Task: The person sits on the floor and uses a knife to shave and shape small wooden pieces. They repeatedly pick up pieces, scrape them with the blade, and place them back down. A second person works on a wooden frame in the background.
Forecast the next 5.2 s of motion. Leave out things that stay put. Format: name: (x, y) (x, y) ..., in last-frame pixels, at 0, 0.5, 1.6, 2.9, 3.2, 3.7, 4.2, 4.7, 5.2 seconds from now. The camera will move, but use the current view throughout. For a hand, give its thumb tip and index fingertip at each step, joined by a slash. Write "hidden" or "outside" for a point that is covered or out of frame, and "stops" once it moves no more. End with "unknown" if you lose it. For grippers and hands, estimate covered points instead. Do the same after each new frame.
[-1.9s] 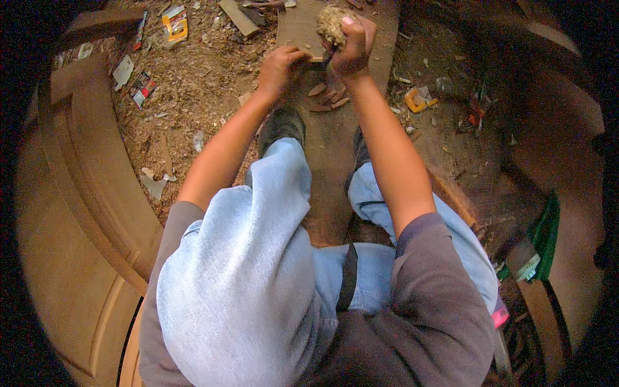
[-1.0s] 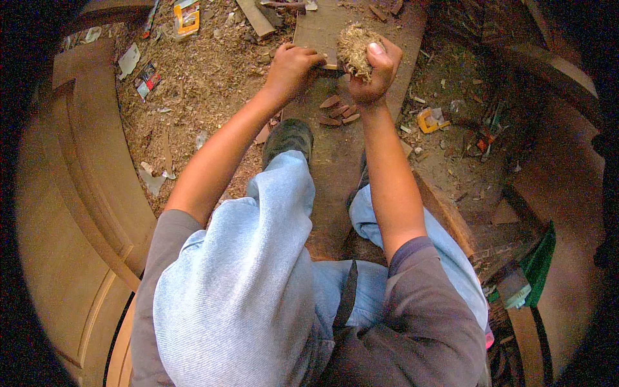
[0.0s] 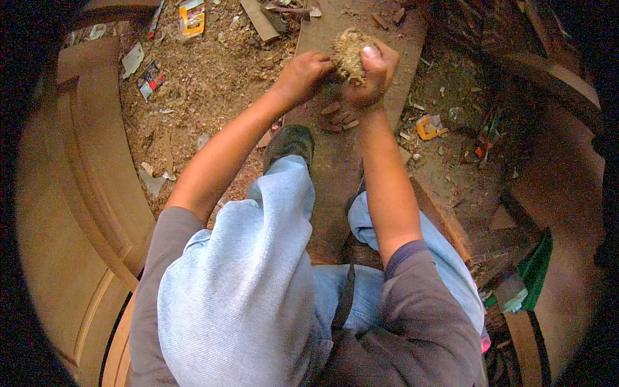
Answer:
chisel with frayed wooden handle: (348, 58) (358, 57) (363, 51) (364, 59) (369, 63) (367, 82) (369, 82) (366, 74) (364, 65)
right hand: (345, 63)/(365, 42) (352, 50)/(356, 39) (366, 49)/(383, 35) (379, 57)/(364, 57) (383, 53)/(375, 51) (389, 65)/(366, 67) (390, 75)/(370, 74) (387, 60)/(368, 55) (381, 54)/(369, 53)

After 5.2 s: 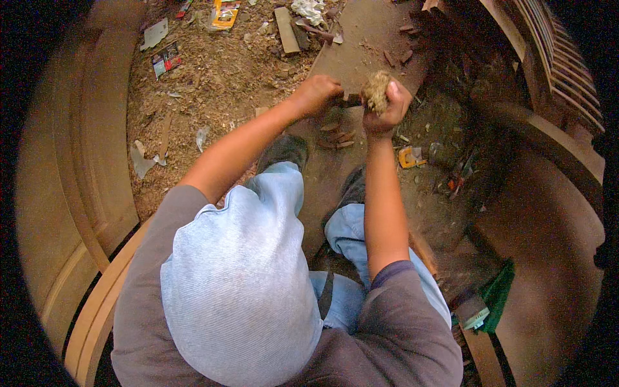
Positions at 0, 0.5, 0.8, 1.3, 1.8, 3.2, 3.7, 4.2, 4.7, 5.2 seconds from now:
chisel with frayed wooden handle: (372, 94) (372, 95) (382, 95) (363, 102) (375, 104) (373, 118) (375, 117) (401, 95) (406, 93) (385, 78)
small flat wooden piece: (344, 97) (341, 98) (342, 100) (341, 97) (325, 93) (327, 88) (330, 87) (349, 93) (346, 98) (347, 92)
short light wooden chip: hidden hidden hidden hidden hidden (407, 101) (381, 70) stops
left hand: (330, 97)/(338, 93) (327, 96)/(333, 94) (332, 94)/(335, 93) (325, 95)/(334, 91) (315, 96)/(318, 89) (316, 91)/(318, 83) (317, 91)/(321, 82) (339, 93)/(343, 87) (340, 95)/(344, 89) (334, 92)/(344, 87)
right hand: (388, 87)/(377, 84) (377, 88)/(387, 85) (387, 89)/(398, 84) (380, 92)/(366, 88) (408, 86)/(390, 81) (408, 97)/(415, 97) (376, 101)/(412, 106) (422, 96)/(410, 88) (428, 87)/(411, 85) (401, 67)/(390, 60)

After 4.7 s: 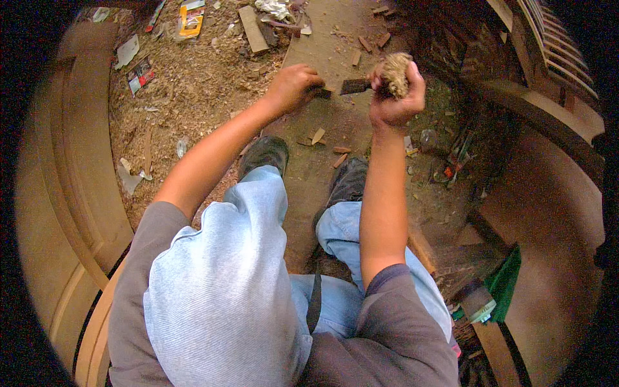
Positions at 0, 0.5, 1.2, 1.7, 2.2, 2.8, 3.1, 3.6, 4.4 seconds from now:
chisel with frayed wooden handle: (385, 78) (357, 65) (340, 77) (341, 75) (362, 78) (356, 88) (374, 73) (350, 50) (353, 51)
left hand: (315, 89)/(319, 83) (310, 87)/(320, 80) (309, 86)/(316, 79) (310, 84)/(320, 81) (312, 88)/(318, 84) (306, 91)/(317, 86) (307, 84)/(317, 79) stops
right hand: (409, 70)/(390, 70) (374, 51)/(362, 45) (358, 58)/(356, 51) (356, 59)/(357, 57) (368, 73)/(363, 71) (376, 80)/(363, 81) (391, 69)/(381, 66) (369, 32)/(357, 32) (364, 38)/(363, 35)

